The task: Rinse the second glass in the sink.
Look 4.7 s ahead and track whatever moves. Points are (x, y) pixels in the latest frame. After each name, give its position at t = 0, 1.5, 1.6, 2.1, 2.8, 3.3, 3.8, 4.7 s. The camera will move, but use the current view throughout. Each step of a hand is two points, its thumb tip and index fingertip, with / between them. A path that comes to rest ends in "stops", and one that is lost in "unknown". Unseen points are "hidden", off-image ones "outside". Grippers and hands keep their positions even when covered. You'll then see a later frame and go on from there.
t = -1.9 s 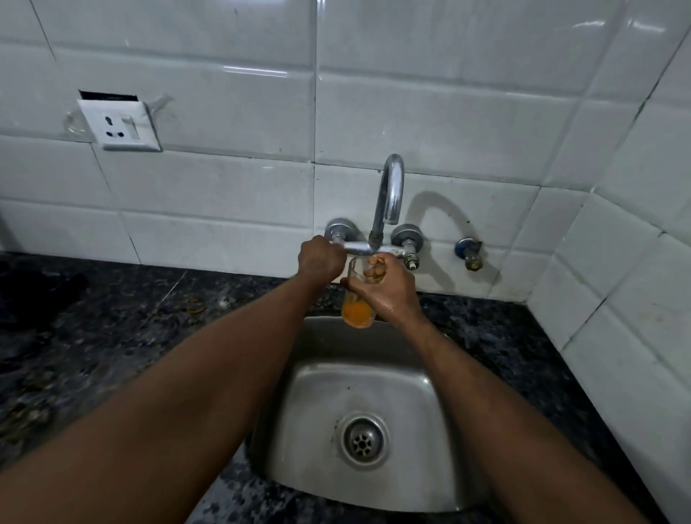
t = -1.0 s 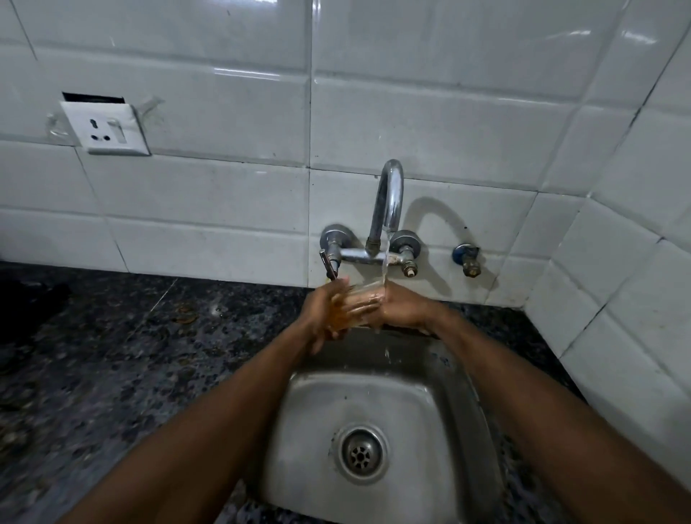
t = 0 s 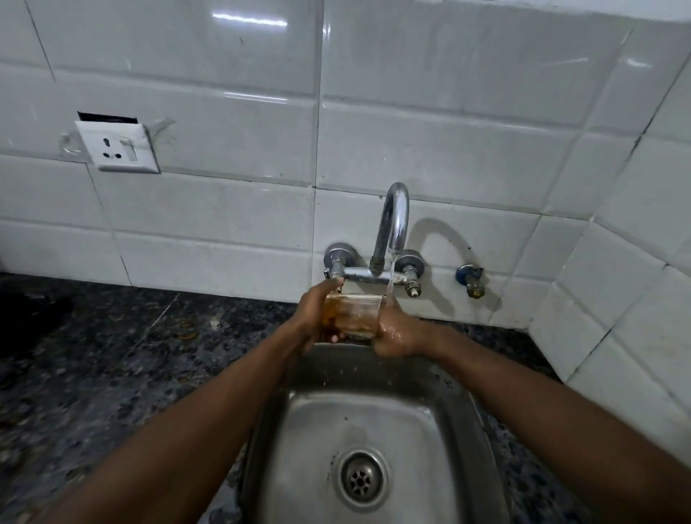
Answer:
right hand: (371, 340)/(336, 321) (362, 345)/(328, 324) (365, 351)/(331, 329) (376, 344)/(343, 333) (363, 349)/(339, 335) (369, 351)/(330, 334) (371, 348)/(343, 333) (378, 349)/(342, 328)

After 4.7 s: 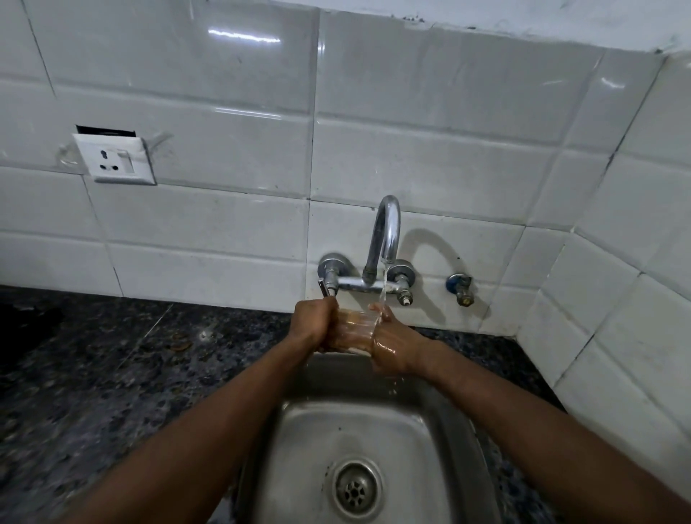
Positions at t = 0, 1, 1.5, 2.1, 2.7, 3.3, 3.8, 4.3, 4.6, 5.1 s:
clear drinking glass: (351, 331) (351, 328) (353, 323) (346, 324) (353, 322) (370, 321) (365, 322) (362, 315) stops
left hand: (335, 301)/(338, 318) (329, 293)/(337, 309) (326, 280)/(335, 304) (343, 297)/(359, 316) (340, 298)/(355, 318) (338, 313)/(356, 345) (365, 272)/(355, 289) (351, 277)/(351, 294) (364, 284)/(364, 297) (363, 275)/(351, 292)
right hand: (372, 357)/(337, 336) (375, 351)/(338, 339) (368, 342)/(348, 325) (346, 288)/(354, 310) (356, 274)/(362, 305) (357, 284)/(368, 296) (376, 304)/(361, 311) (362, 340)/(363, 296) (361, 346)/(360, 307) (370, 326)/(368, 279)

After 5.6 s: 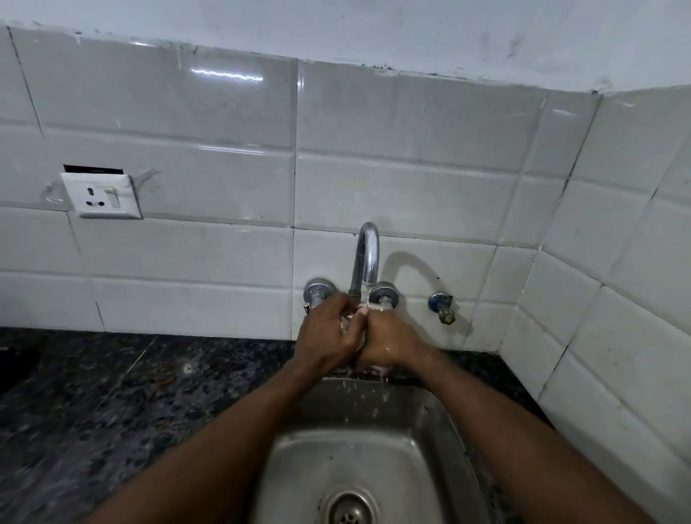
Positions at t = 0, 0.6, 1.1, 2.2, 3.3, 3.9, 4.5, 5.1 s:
clear drinking glass: (355, 331) (360, 337) (364, 340) (372, 337) (362, 347) (358, 366) (356, 352) (344, 344)
left hand: (359, 302)/(353, 315) (354, 295)/(348, 318) (367, 304)/(361, 328) (358, 325)/(375, 341) (326, 313)/(330, 327) (329, 341)/(331, 352) (357, 316)/(343, 331) (331, 316)/(329, 341)
right hand: (350, 363)/(348, 333) (349, 352)/(355, 314) (349, 366)/(352, 328) (359, 315)/(390, 317) (334, 358)/(362, 317) (336, 369)/(361, 335) (359, 329)/(360, 346) (359, 322)/(346, 339)

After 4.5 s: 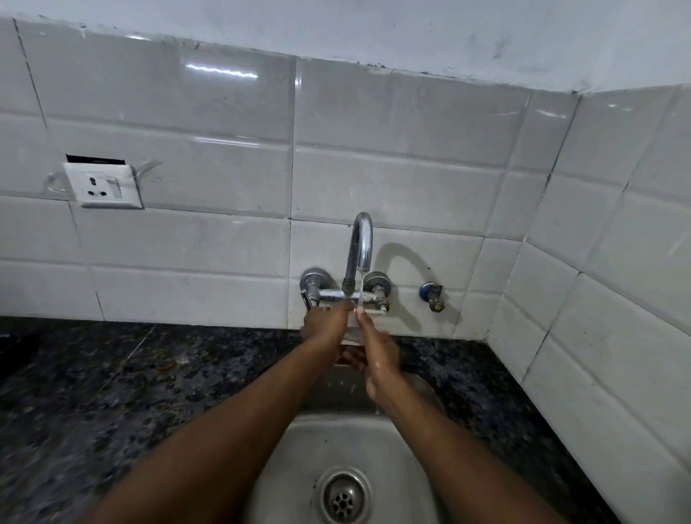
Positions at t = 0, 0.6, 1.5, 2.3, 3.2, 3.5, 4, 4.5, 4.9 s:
clear drinking glass: (351, 334) (340, 327) (325, 326) (353, 338) (348, 342) (340, 325) (352, 352) (349, 338) (354, 334)
left hand: (351, 301)/(338, 315) (327, 301)/(325, 325) (318, 304)/(331, 321) (321, 337)/(332, 349) (359, 297)/(351, 299) (323, 291)/(330, 312) (315, 326)/(328, 339) (319, 341)/(329, 346) (311, 312)/(305, 323)
right hand: (353, 311)/(354, 329) (354, 305)/(341, 321) (323, 297)/(333, 324) (331, 321)/(353, 331) (362, 322)/(334, 343) (345, 299)/(350, 310) (323, 338)/(338, 317) (330, 321)/(349, 300) (338, 318)/(355, 297)

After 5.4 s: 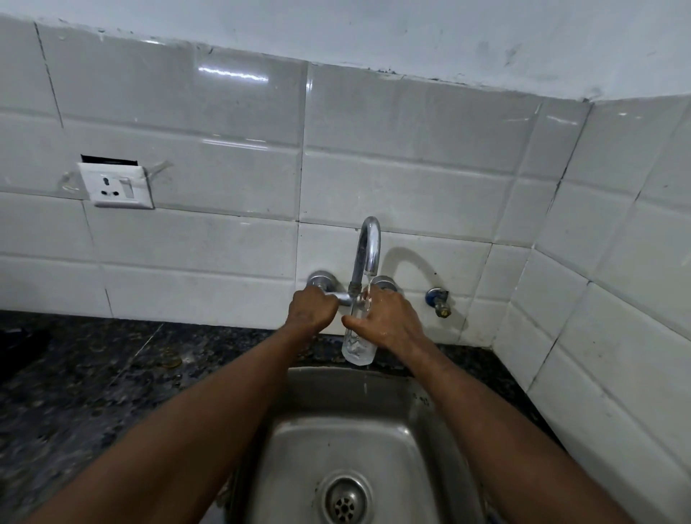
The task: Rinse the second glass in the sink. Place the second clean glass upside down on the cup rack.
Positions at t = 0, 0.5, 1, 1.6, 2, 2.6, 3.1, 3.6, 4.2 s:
clear drinking glass: (361, 333) (352, 332) (312, 366) (185, 326) (78, 326) outside outside outside outside
left hand: (326, 297)/(323, 305) (333, 308)/(341, 324) (333, 301)/(318, 315) (123, 365)/(105, 371) (13, 384)/outside outside outside outside outside
right hand: (345, 314)/(363, 293) (339, 334)/(361, 310) (296, 367)/(305, 333) (162, 346)/(189, 317) (43, 347)/(83, 320) outside outside outside outside

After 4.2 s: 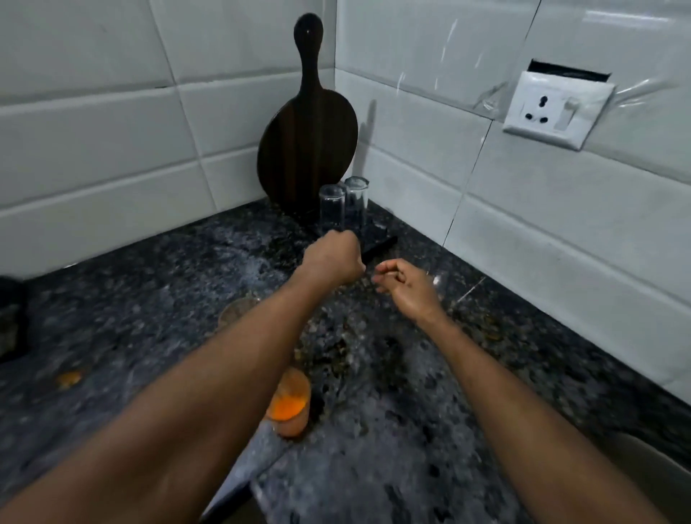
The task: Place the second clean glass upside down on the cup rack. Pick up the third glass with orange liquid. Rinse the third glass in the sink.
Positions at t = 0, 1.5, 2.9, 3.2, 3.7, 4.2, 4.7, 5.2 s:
patterned glass with orange liquid: (288, 402) outside outside outside outside outside outside outside
left hand: (361, 262)/(355, 267) outside outside outside outside outside outside outside
right hand: (379, 278)/(375, 274) outside outside outside outside outside outside outside

